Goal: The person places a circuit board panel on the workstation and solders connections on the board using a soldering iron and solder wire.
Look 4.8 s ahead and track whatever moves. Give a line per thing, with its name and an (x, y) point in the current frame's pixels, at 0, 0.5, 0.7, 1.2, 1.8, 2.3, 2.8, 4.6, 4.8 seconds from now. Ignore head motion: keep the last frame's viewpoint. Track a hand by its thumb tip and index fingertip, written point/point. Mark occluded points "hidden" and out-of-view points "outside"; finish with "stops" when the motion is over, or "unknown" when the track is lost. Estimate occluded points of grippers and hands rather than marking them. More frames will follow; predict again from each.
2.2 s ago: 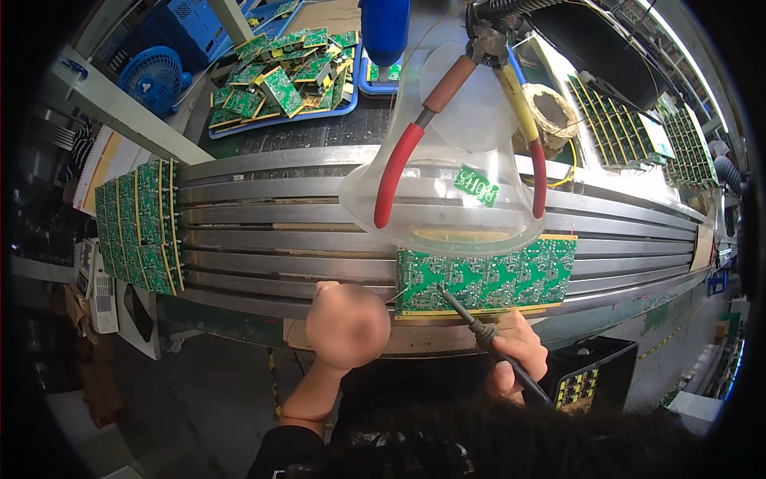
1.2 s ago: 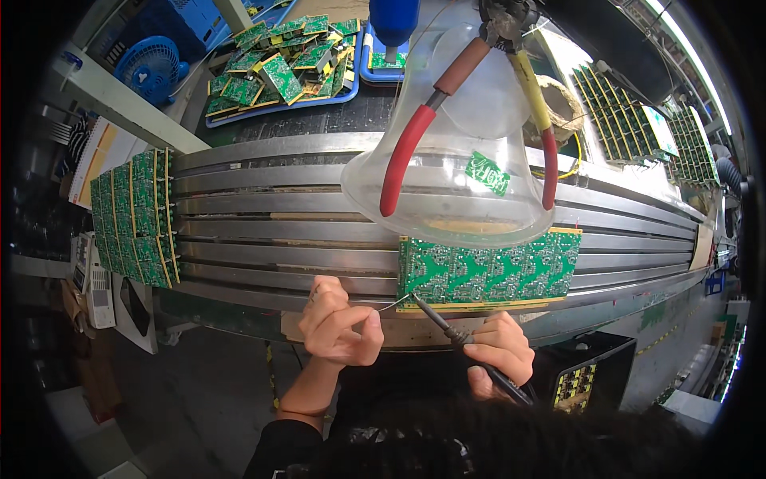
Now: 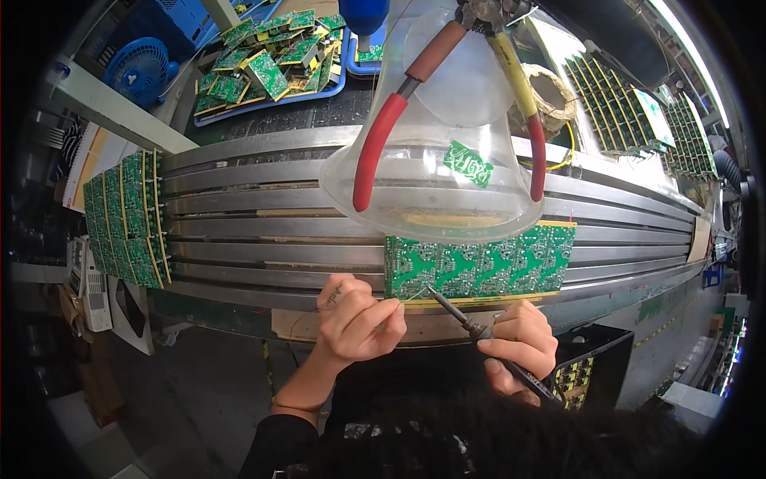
black soldering iron: (483, 336) (487, 344) (484, 339) (494, 323) (489, 331) (489, 333) (496, 336) (483, 345) (483, 345)
right hand: (479, 362)/(476, 345) (478, 367)/(476, 352) (476, 364)/(474, 348) (493, 354)/(487, 336) (484, 360)/(479, 343) stops

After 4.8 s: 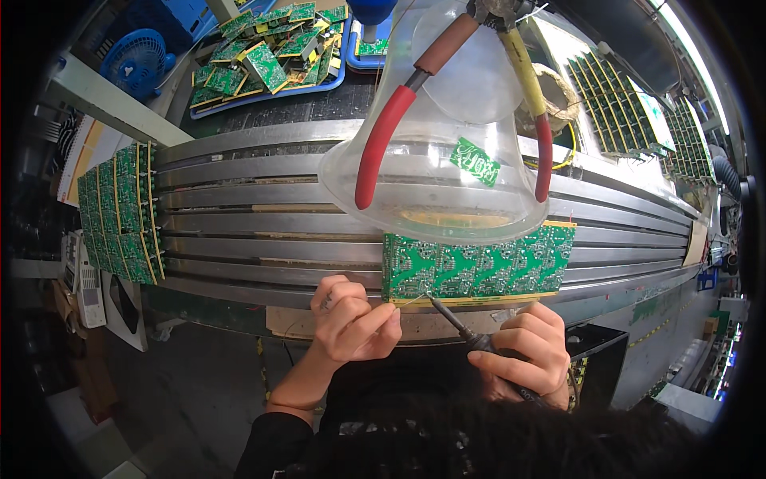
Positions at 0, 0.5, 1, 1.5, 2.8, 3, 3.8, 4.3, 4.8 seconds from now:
black soldering iron: (481, 345) (488, 337) (566, 317) (591, 187) (618, 176) (620, 175) (627, 188) (516, 321) (493, 302)
thin solder wire: (407, 303) (406, 299) (387, 284) (375, 271) (402, 223) (403, 225) (407, 238) (410, 246) (407, 246)
left hand: (390, 306)/(395, 303) (389, 305)/(392, 302) (373, 293)/(371, 289) (370, 274)/(376, 275) (371, 235)/(379, 234) (375, 231)/(381, 231) (391, 241)/(396, 236) (381, 255)/(379, 257) (387, 251)/(390, 253)
right hand: (480, 364)/(471, 355) (493, 358)/(480, 349) (560, 342)/(559, 326) (582, 170)/(583, 143) (615, 181)/(618, 158) (617, 176)/(620, 153) (625, 184)/(628, 159) (516, 343)/(513, 325) (489, 326)/(491, 306)

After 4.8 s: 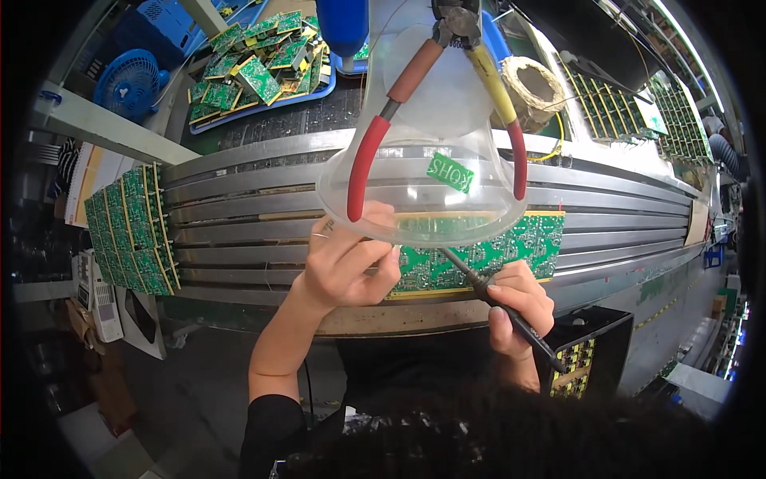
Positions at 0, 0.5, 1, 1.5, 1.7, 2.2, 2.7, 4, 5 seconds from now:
black soldering iron: (488, 291) (483, 290) (545, 293) (549, 222) (553, 216) (568, 253) (667, 192) (571, 38) (635, 70)
green circuit board panel: (476, 254) (476, 254) (476, 254) (460, 255) (464, 253) (479, 277) (662, 100) (614, 64) (659, 97)
stack of green circuit board panels: (612, 109) (612, 109) (612, 109) (612, 109) (612, 109) (612, 109) (612, 109) (610, 86) (652, 108)
left hand: (387, 249)/(389, 251) (388, 249)/(392, 247) (373, 243)/(375, 237) (360, 233)/(361, 227) (363, 229)/(365, 225) (353, 218)/(351, 223) (360, 215)/(361, 222) (362, 213)/(362, 217) (342, 218)/(346, 216)
right hand: (486, 313)/(486, 295) (477, 312)/(478, 296) (521, 337)/(540, 316) (478, 297)/(521, 252) (502, 291)/(531, 246) (509, 315)/(546, 293) (651, 147)/(680, 161) (569, 53)/(574, 44) (630, 86)/(633, 78)

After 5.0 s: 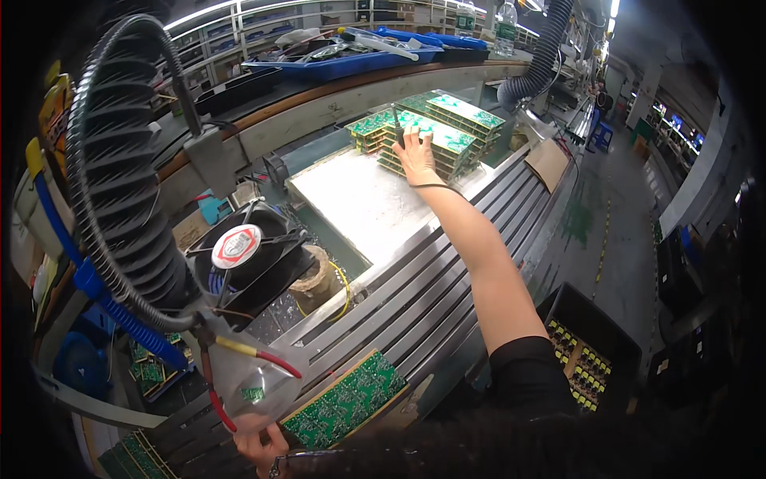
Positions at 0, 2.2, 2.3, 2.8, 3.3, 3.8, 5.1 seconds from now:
black soldering iron: (400, 134) (369, 427) (368, 427) (366, 434) (411, 388) (376, 327) (374, 435)
thin solder wire: hidden (313, 434) (313, 435) (313, 431) (304, 430) (309, 433) (334, 446)
stack of green circuit board panels: (430, 148) (412, 178) stops
left hand: (268, 422)/(268, 420) (312, 442)/(309, 445) (312, 442)/(309, 445) (313, 440)/(309, 441) (305, 441)/(301, 441) (305, 446)/(302, 446) (333, 456)/(330, 455)
right hand: (405, 151)/(403, 141) (378, 440)/(368, 428) (378, 440)/(367, 429) (373, 449)/(363, 437) (421, 400)/(407, 386) (381, 344)/(365, 329) (393, 443)/(376, 445)

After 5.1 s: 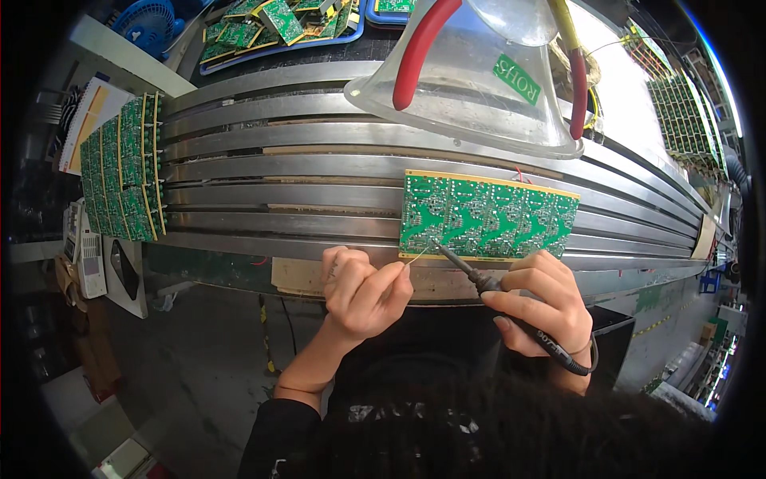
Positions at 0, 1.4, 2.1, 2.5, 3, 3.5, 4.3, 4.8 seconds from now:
black soldering iron: (491, 286) (493, 295) (492, 282) (530, 291) (512, 301) (512, 305) (518, 296) (523, 295)
thin solder wire: (415, 257) hidden (414, 257) (418, 265) (450, 261) (453, 258) (441, 259) (452, 260)
right hand: (497, 314)/(485, 302) (499, 320)/(486, 307) (508, 316)/(492, 297) (530, 319)/(529, 300) (509, 329)/(510, 312) (506, 329)/(505, 313) (528, 322)/(517, 311) (523, 327)/(522, 308)

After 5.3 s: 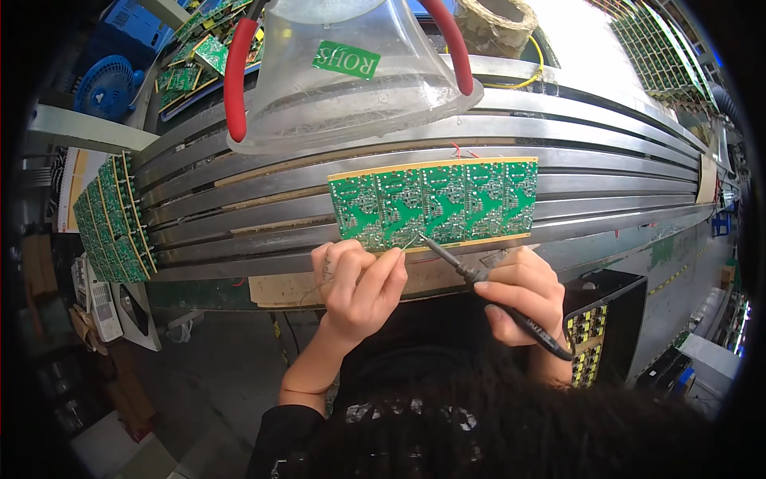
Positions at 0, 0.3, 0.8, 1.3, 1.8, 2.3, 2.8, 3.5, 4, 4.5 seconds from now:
black soldering iron: (476, 278) (472, 288) (466, 294) (513, 269) (565, 143) (471, 282) (471, 281) (488, 271) (483, 262) (469, 259)
thin solder wire: (409, 243) (409, 243) (409, 242) (371, 254) (392, 249) (401, 246) (398, 243) (375, 232) (394, 222) (398, 218)
left hand: (391, 256)/(398, 252) (392, 256)/(400, 250) (393, 254)/(402, 248) (353, 266)/(358, 259) (372, 266)/(376, 264) (382, 261)/(388, 256) (379, 258)/(384, 254) (356, 248)/(361, 246) (371, 238)/(377, 235) (372, 233)/(380, 229)
right hand: (485, 307)/(478, 287) (472, 317)/(465, 300) (463, 317)/(456, 302) (506, 300)/(504, 283) (550, 160)/(550, 129) (474, 309)/(466, 291) (480, 305)/(465, 293) (490, 306)/(484, 286) (480, 290)/(474, 271) (470, 289)/(466, 268)

